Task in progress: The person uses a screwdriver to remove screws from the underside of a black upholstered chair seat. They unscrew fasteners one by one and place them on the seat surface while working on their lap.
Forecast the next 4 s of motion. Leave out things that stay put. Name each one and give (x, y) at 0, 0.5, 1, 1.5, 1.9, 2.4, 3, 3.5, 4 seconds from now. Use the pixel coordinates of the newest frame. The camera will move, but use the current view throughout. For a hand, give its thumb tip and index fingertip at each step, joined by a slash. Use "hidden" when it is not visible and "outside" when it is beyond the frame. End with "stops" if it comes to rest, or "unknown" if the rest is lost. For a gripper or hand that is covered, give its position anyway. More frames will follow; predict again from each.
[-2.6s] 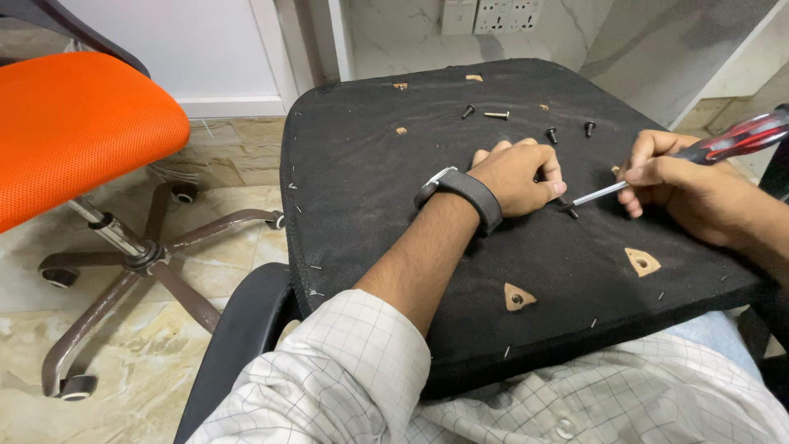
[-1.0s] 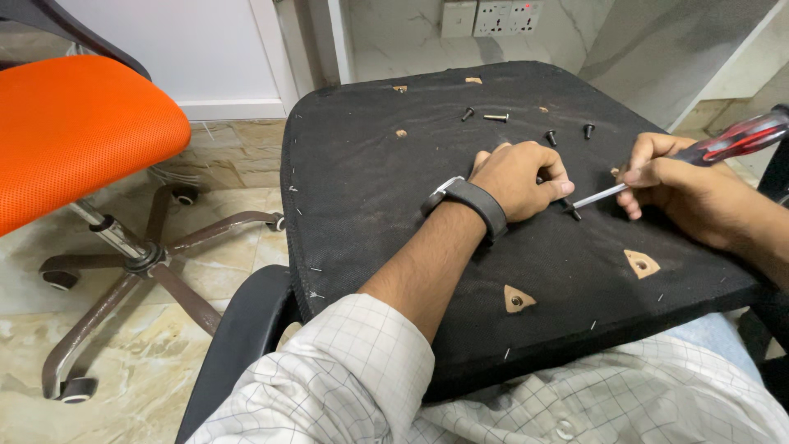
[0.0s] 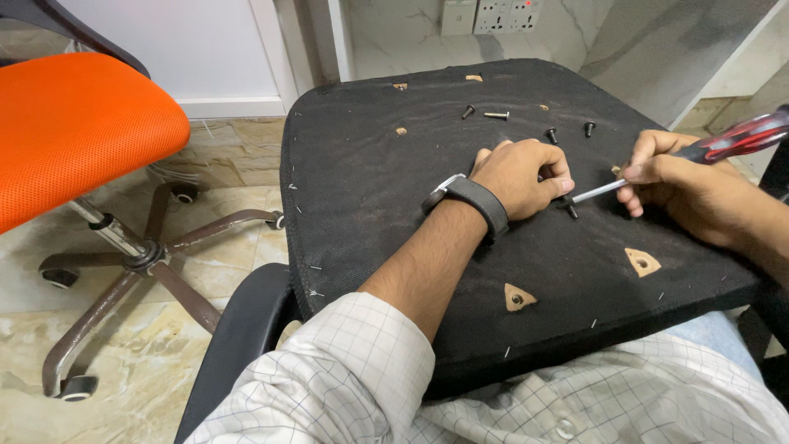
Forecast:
red and black screwdriver: (688, 153) (692, 152) (694, 152) (693, 151) (695, 150) (692, 151) (706, 146) stops
black screw: (572, 210) (573, 209) (573, 209) (575, 209) (575, 211) (578, 206) (583, 203) (586, 201) (580, 206)
left hand: (571, 187)/(562, 190) (572, 187)/(566, 190) (571, 184)/(564, 187) (569, 190)/(565, 188) (567, 193)/(572, 189) (572, 195)/(574, 192) (578, 194)/(570, 191) (587, 199)/(564, 196) (574, 197)/(563, 194)
right hand: (633, 167)/(636, 177) (636, 165)/(639, 175) (639, 162)/(640, 172) (642, 164)/(644, 175) (641, 163)/(644, 175) (638, 163)/(644, 175) (649, 155)/(652, 163) (649, 155)/(650, 164) (654, 156)/(669, 169)

